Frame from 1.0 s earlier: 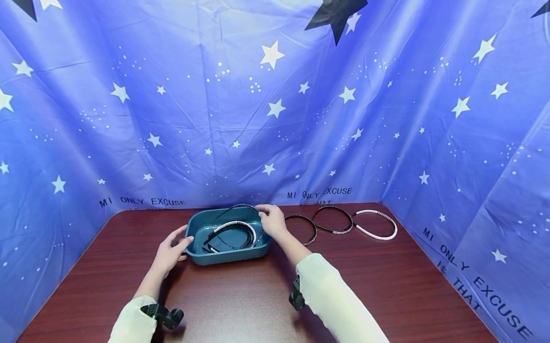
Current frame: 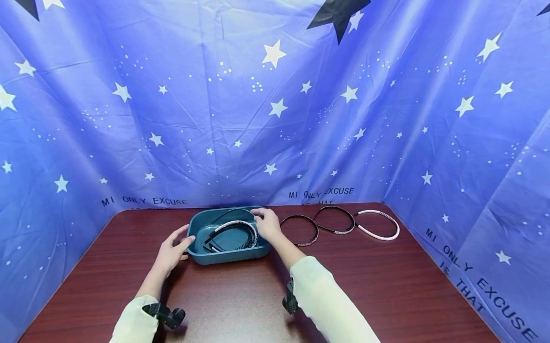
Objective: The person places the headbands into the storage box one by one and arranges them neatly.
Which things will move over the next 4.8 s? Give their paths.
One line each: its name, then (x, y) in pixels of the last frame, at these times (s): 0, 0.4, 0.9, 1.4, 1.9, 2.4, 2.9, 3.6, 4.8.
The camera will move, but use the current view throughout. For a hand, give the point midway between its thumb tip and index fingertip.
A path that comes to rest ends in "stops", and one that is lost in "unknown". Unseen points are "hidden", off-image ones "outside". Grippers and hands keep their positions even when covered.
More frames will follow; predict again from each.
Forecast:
right hand: (256, 214) (253, 217) (254, 219) (254, 220) (254, 220) (253, 222) (252, 222) (275, 213) (345, 220)

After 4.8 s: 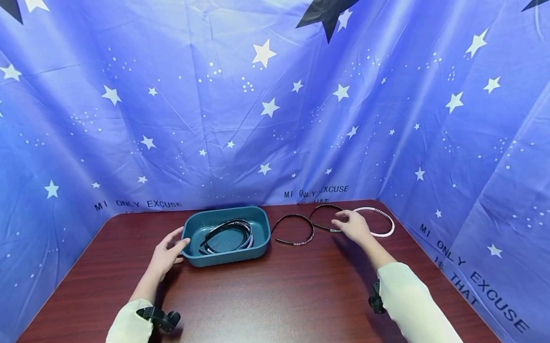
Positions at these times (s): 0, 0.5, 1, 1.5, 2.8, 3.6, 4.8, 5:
white headband with lettering: (374, 221) (374, 221) (374, 221) (374, 221) (371, 220) (355, 213) (328, 214) (325, 213)
right hand: (340, 218) (357, 226) (371, 232) (373, 234) (378, 232) (358, 218) (331, 222) (327, 222)

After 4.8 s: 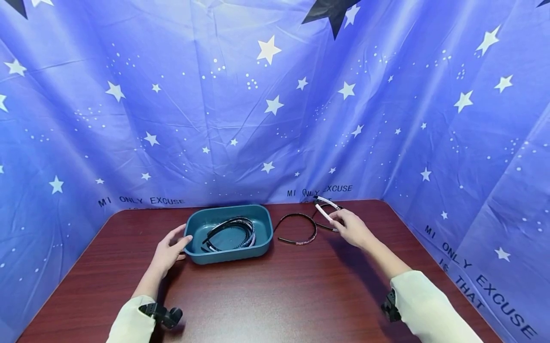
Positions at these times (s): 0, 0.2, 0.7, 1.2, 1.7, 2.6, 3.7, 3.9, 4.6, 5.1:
white headband with lettering: (332, 213) (329, 213) (323, 213) (316, 211) (308, 211) (295, 211) (276, 215) (273, 214) (255, 216) (245, 216)
right hand: (334, 222) (331, 222) (324, 222) (318, 221) (312, 221) (298, 221) (280, 226) (275, 226) (260, 228) (250, 230)

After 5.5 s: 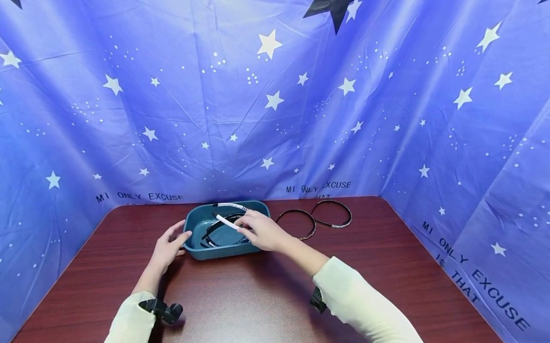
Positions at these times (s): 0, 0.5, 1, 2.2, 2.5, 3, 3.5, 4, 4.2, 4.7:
right hand: (239, 231) (227, 238) (226, 240) (221, 242) (220, 242) (220, 240) (224, 233) (236, 226) (242, 224) (256, 218)

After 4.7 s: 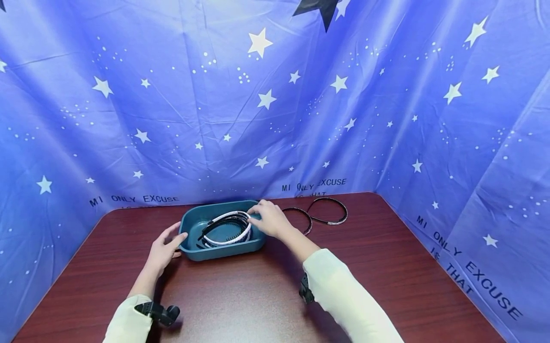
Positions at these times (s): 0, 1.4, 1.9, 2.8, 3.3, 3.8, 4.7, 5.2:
right hand: (251, 218) (316, 217) (333, 220) (340, 224) stops

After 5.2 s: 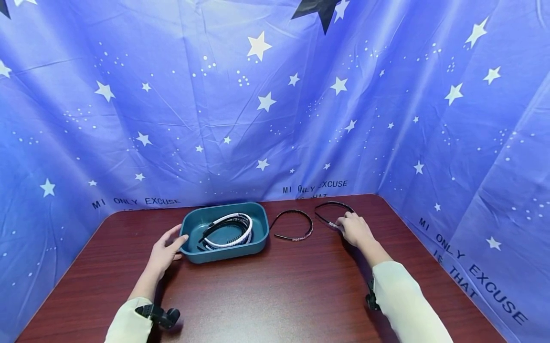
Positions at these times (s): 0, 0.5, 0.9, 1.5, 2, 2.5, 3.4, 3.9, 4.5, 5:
black headband with lettering: (335, 215) (333, 213) (329, 212) (325, 212) (321, 212) (311, 212) (299, 212) (291, 211) (280, 211) (273, 212)
right hand: (343, 228) (340, 227) (337, 227) (333, 227) (329, 228) (319, 228) (306, 227) (299, 226) (289, 225) (281, 225)

